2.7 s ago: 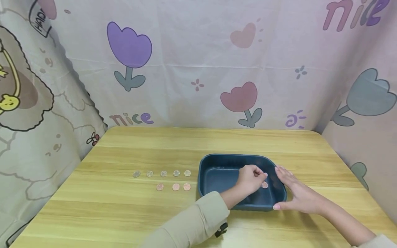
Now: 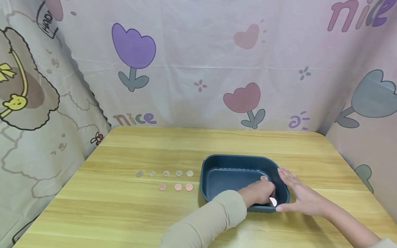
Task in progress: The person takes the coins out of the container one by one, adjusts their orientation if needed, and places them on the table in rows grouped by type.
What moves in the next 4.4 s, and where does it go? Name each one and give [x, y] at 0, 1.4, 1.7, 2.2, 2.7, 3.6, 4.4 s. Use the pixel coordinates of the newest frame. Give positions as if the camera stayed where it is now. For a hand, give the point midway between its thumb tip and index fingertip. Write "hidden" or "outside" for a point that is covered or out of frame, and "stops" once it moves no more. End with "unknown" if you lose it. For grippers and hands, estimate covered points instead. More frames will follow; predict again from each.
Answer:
copper coin: [273, 201] [255, 188] [245, 184] [229, 180] [195, 183] [159, 184] [150, 186]
left hand: [270, 206] [250, 189] [240, 185] [224, 181] [189, 185] [151, 187] [139, 192]

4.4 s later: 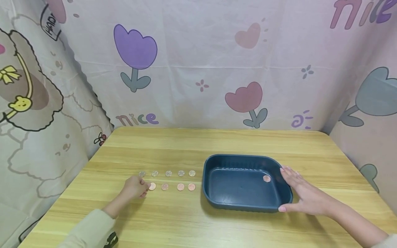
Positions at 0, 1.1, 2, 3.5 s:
left hand: [141, 192] [151, 177] [191, 179] [247, 181]

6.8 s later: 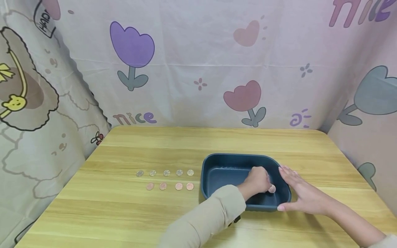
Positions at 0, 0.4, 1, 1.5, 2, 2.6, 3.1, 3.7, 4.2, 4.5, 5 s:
copper coin: [272, 189] [268, 184] [261, 181] [250, 178] [233, 173] [214, 172] [199, 174] [178, 176] [160, 177] [148, 181] [135, 187]

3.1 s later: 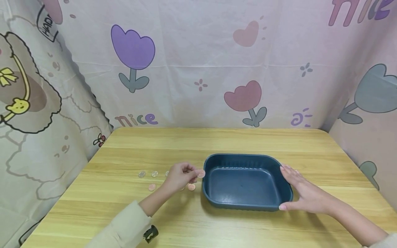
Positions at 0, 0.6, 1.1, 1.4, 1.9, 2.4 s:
copper coin: [200, 174] [180, 176] [162, 178] [150, 182] [137, 188] [138, 187]
left hand: [194, 175] [172, 178] [153, 181] [140, 185] [126, 191] [126, 193]

